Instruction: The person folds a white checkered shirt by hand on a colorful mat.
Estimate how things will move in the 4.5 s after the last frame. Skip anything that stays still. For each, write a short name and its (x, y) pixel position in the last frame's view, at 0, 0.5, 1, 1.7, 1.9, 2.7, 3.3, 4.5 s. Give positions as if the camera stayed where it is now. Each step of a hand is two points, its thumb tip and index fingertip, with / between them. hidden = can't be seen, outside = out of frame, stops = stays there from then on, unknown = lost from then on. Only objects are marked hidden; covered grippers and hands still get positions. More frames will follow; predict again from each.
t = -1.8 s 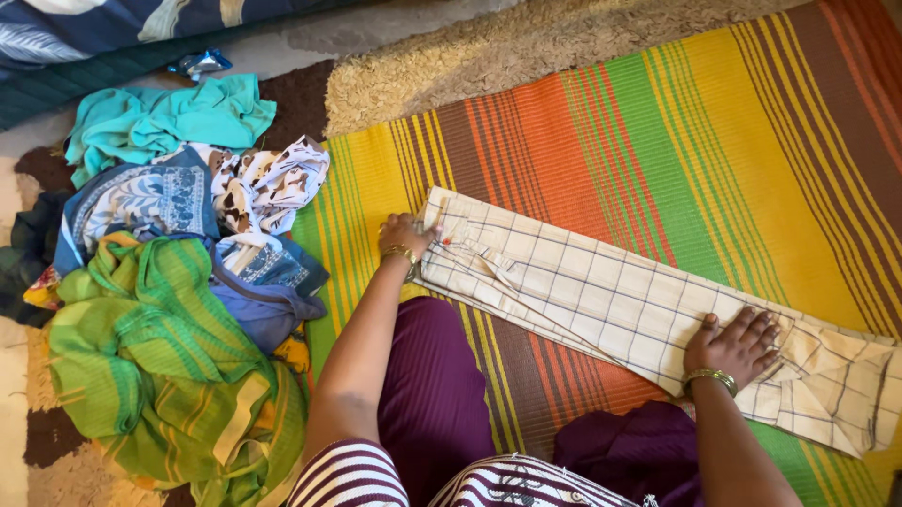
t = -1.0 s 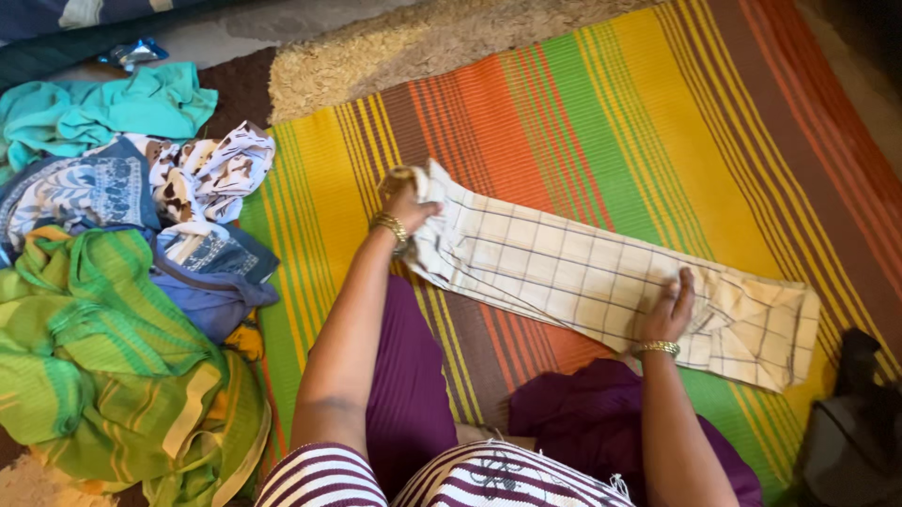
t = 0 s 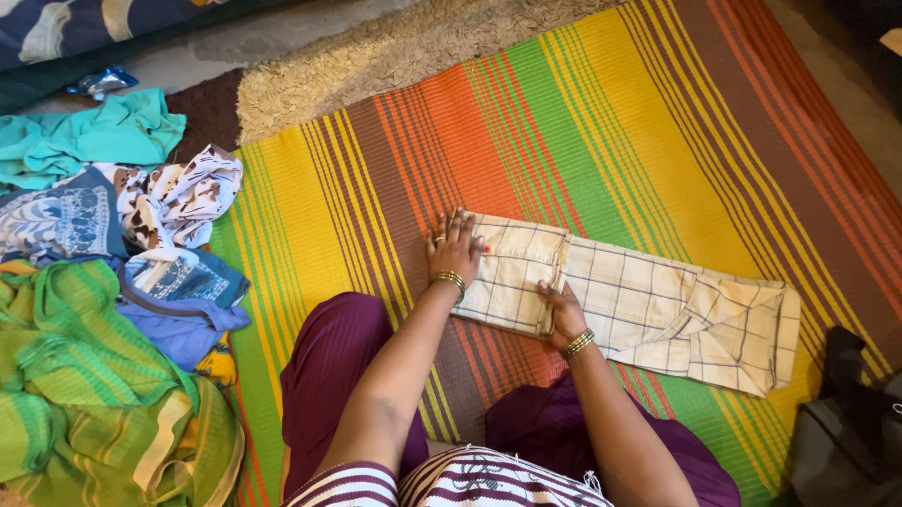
white checkered shirt: (624, 300) (620, 281) (612, 276) (651, 309) (647, 308) (651, 338) outside outside
left hand: (479, 236)/(471, 214) (499, 238)/(486, 210) (497, 236)/(491, 208) (486, 241)/(458, 209) (485, 233)/(452, 211) (453, 234)/(439, 224) outside outside
right hand: (542, 284)/(542, 276) (511, 247)/(521, 223) (512, 235)/(556, 217) (590, 288)/(641, 276) (673, 299)/(731, 320) (736, 316)/(820, 369) (710, 344)/(814, 359) (751, 399)/(875, 450)

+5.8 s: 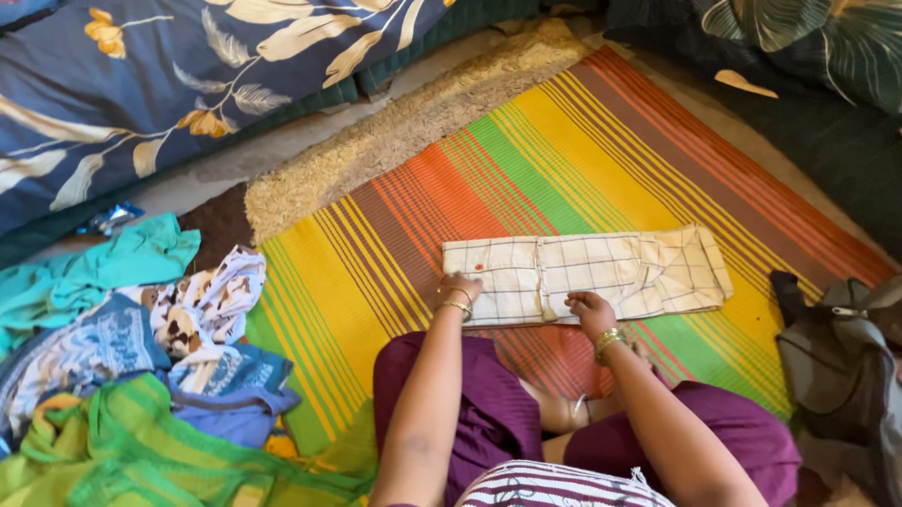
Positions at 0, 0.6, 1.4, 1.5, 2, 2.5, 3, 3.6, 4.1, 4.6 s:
white checkered shirt: (584, 276) (585, 286) (588, 282) (585, 281) (587, 281) (599, 285) (604, 281) (603, 278) (591, 271) (593, 274)
left hand: (480, 281)/(460, 279) (537, 324)/(523, 301) (521, 306)/(514, 293) (522, 306)/(516, 292) (510, 306)/(494, 290) (500, 290)/(487, 277) (468, 274)/(452, 261) (465, 279)/(458, 278) (457, 285)/(442, 286) (459, 288)/(433, 294)
right hand: (568, 298)/(565, 292) (552, 303)/(563, 297) (537, 312)/(561, 303) (538, 317)/(556, 312) (528, 318)/(546, 308) (543, 329)/(558, 320) (561, 372)/(564, 364) (559, 361)/(559, 354) (554, 331)/(548, 323) (532, 321)/(540, 288)

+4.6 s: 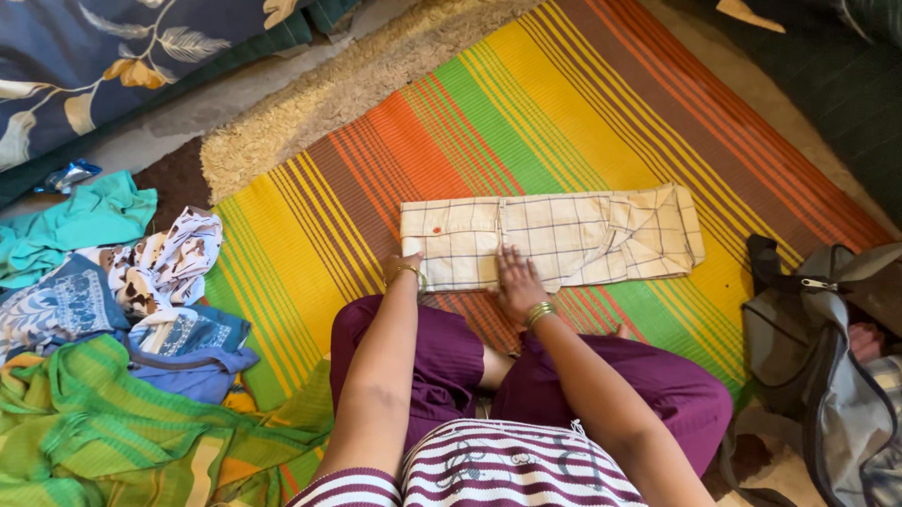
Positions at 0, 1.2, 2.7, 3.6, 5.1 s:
left hand: (419, 250)/(395, 255) (421, 251)/(398, 246) (381, 220)/(382, 219) (384, 220)/(362, 230) (416, 256)/(399, 248)
right hand: (491, 286)/(503, 251) (552, 278)/(551, 263) (534, 279)/(535, 277) (540, 281)/(535, 279) (536, 233)/(535, 236)

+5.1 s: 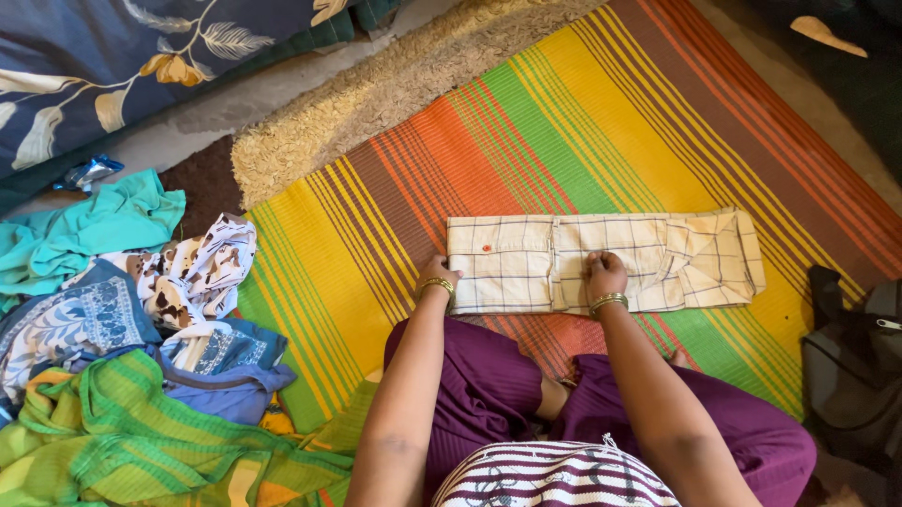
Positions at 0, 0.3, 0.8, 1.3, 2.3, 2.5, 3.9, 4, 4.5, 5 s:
left hand: (462, 270)/(443, 259) (461, 260)/(445, 262) (457, 261)/(446, 263) (489, 260)/(469, 232) (499, 278)/(473, 246) (499, 275)/(471, 245) (497, 283)/(465, 246) stops
right hand: (591, 251)/(589, 254) (577, 249)/(573, 254) (538, 260)/(552, 263) (535, 267)/(542, 251) (503, 254)/(522, 226) (511, 253)/(536, 227) (594, 236)/(627, 222) (604, 236)/(637, 222) (648, 218)/(688, 217) (674, 213)/(713, 208)

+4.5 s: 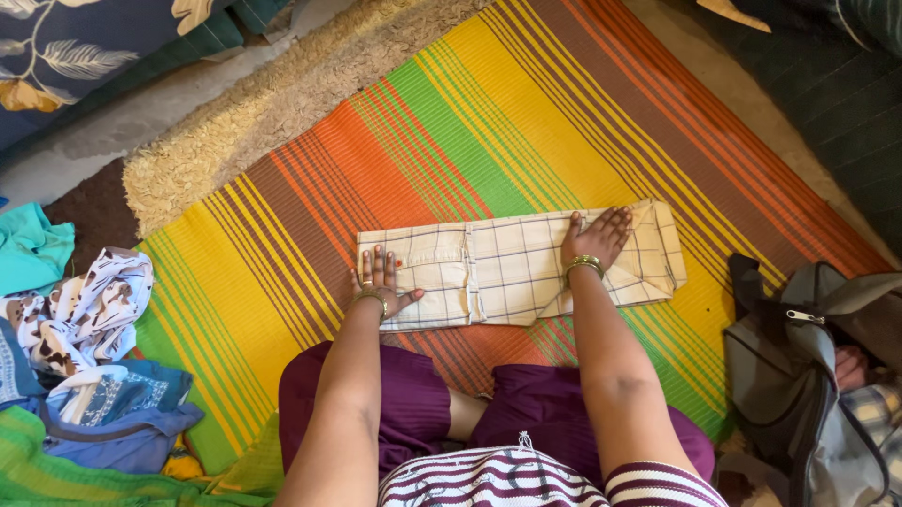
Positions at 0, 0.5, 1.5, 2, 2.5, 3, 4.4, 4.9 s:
white checkered shirt: (521, 266) (521, 270) (518, 272) (512, 266) (513, 264) (512, 268) (501, 270) (508, 265)
left hand: (425, 292)/(391, 253) (421, 295)/(387, 257) (418, 296)/(385, 256) (420, 289)/(387, 250) (419, 287)/(384, 250) (404, 281)/(356, 259) (461, 332)/(460, 287) (471, 360)/(476, 345)
right hand: (577, 212)/(618, 207) (603, 205)/(643, 197) (623, 191)/(649, 176) (544, 284)/(544, 246) (585, 283)/(594, 242) (617, 293)/(642, 255) (617, 331)/(637, 314) (469, 297)/(476, 278)

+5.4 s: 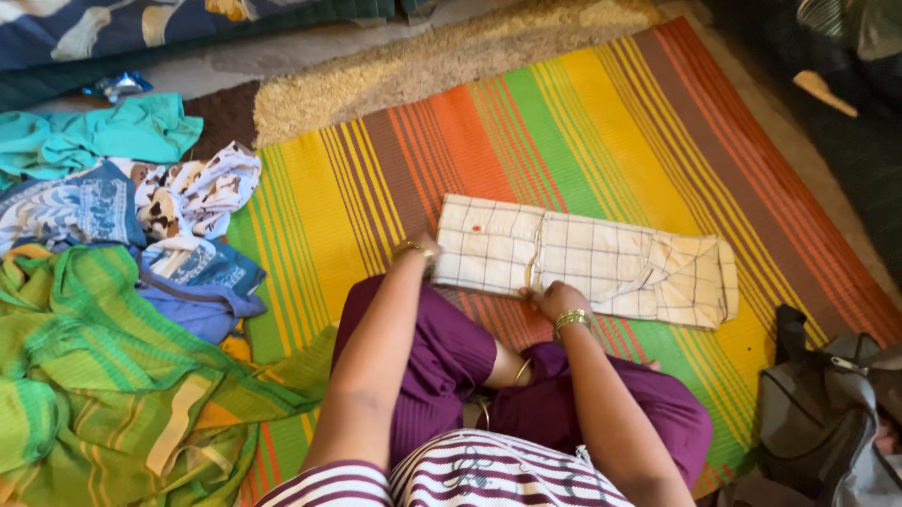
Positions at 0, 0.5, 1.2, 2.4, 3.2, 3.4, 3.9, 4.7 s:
left hand: (444, 247)/(434, 257) (459, 266)/(433, 229) (445, 262)/(435, 231) (511, 279)/(517, 282) (513, 284)/(526, 275) (511, 287)/(523, 276) (507, 297)/(520, 287) (517, 273)/(515, 270)
right hand: (524, 289)/(546, 303) (528, 291)/(542, 294) (531, 292)/(535, 291) (534, 292)/(538, 290) (535, 284)/(540, 287) (536, 286)/(541, 288) (535, 289)/(533, 272) (531, 288)/(531, 279)

